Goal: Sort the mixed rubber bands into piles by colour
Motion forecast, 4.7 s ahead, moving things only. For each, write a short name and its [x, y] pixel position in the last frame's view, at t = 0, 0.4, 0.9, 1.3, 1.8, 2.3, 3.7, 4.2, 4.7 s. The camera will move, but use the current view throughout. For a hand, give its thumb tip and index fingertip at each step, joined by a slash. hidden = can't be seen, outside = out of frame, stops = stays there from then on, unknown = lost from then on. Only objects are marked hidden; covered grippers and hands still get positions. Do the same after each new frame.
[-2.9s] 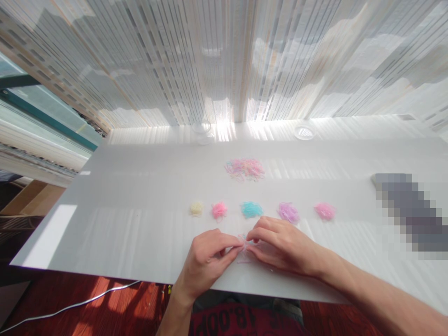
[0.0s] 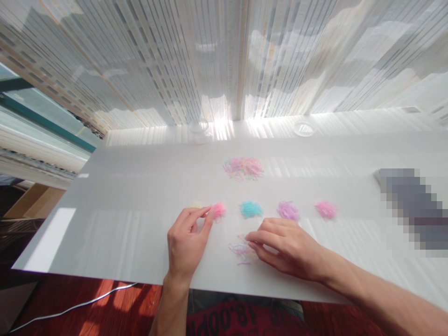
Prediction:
light pink rubber band: hidden hidden hidden hidden [244, 251] [248, 243] [253, 242] [355, 213] [345, 207]
left hand: [209, 213]/[211, 210] [211, 225]/[214, 219] [234, 247]/[238, 248] [236, 248]/[243, 248] [239, 247]/[243, 249] [239, 250]/[241, 240] [238, 248]/[242, 247] [228, 248]/[234, 247] [231, 247]/[235, 246]
right hand: [255, 241]/[249, 244] [258, 238]/[253, 244] [254, 248]/[256, 249] [250, 257]/[249, 249] [253, 251]/[248, 250] [254, 241]/[253, 244] [260, 238]/[257, 246] [359, 213]/[357, 216] [350, 209]/[343, 209]

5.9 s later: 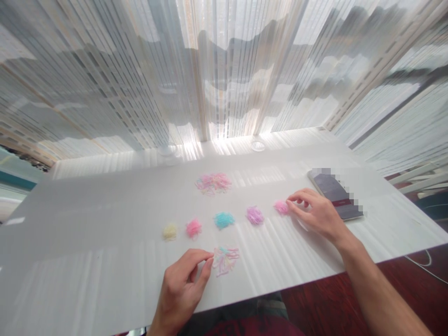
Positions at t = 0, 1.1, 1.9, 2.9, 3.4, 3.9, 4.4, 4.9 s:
light pink rubber band: [287, 203] [276, 204] [279, 205] [279, 205] hidden hidden hidden hidden
right hand: [288, 200]/[289, 204] [281, 203]/[278, 203] [289, 200]/[282, 199] [278, 207]/[275, 203] [237, 234]/[233, 237] [233, 258]/[230, 261] [229, 251]/[230, 258] [222, 258]/[222, 254]

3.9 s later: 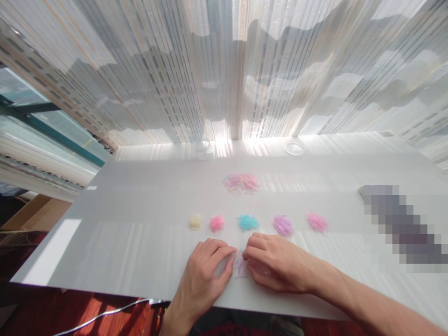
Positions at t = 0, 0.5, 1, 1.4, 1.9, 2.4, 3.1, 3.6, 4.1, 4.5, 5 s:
yellow rubber band: hidden hidden hidden hidden [239, 251] [240, 251] [238, 254] [237, 254] [236, 252] [237, 254] [228, 258]
left hand: [229, 256]/[236, 253] [230, 253]/[237, 254] [232, 254]/[237, 256] [229, 256]/[237, 250] [230, 252]/[236, 253] [228, 253]/[233, 253] [232, 257]/[236, 256] [231, 257]/[235, 257] [229, 256]/[234, 255] [230, 256]/[233, 257] [221, 257]/[225, 259]
right hand: [253, 265]/[250, 266] [249, 255]/[250, 263] [242, 261]/[242, 257] [246, 254]/[246, 258] [248, 250]/[246, 255] [249, 250]/[247, 254] [244, 254]/[242, 257] [244, 252]/[243, 255] stops

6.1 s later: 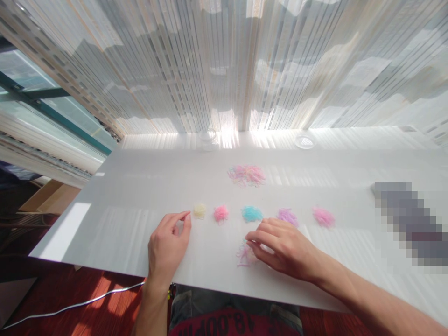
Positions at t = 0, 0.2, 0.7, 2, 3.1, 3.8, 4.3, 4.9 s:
bright pink rubber band: hidden hidden hidden [249, 247] [244, 244] [240, 239] [229, 230] [218, 214]
left hand: [185, 218]/[189, 215] [206, 231]/[209, 227] [240, 250]/[245, 252] [240, 248]/[244, 247] [237, 245]/[241, 246] [233, 242]/[236, 241] [225, 231]/[227, 233] [215, 217]/[216, 216]
right hand: [254, 240]/[250, 244] [257, 239]/[254, 245] [258, 257]/[260, 259] [255, 242]/[259, 252] [253, 241]/[250, 247] [254, 238]/[249, 242] [252, 239]/[247, 239] [254, 239]/[250, 243]

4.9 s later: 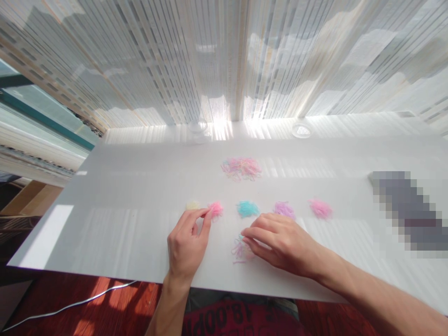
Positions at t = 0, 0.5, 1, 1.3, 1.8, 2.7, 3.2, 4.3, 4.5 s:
left hand: [208, 214]/[209, 213] [203, 213]/[206, 207] [204, 216]/[212, 207] [206, 216]/[212, 205] [216, 218]/[222, 210] [217, 226]/[221, 220] [237, 240]/[243, 237] [235, 242]/[240, 241] [234, 241]/[238, 242]
right hand: [249, 235]/[246, 239] [249, 236]/[246, 240] [249, 236]/[246, 240] [248, 235]/[246, 239] [249, 236]/[247, 240] [260, 220]/[256, 226] [256, 235]/[262, 245] [247, 239]/[247, 242] [248, 237]/[248, 243]

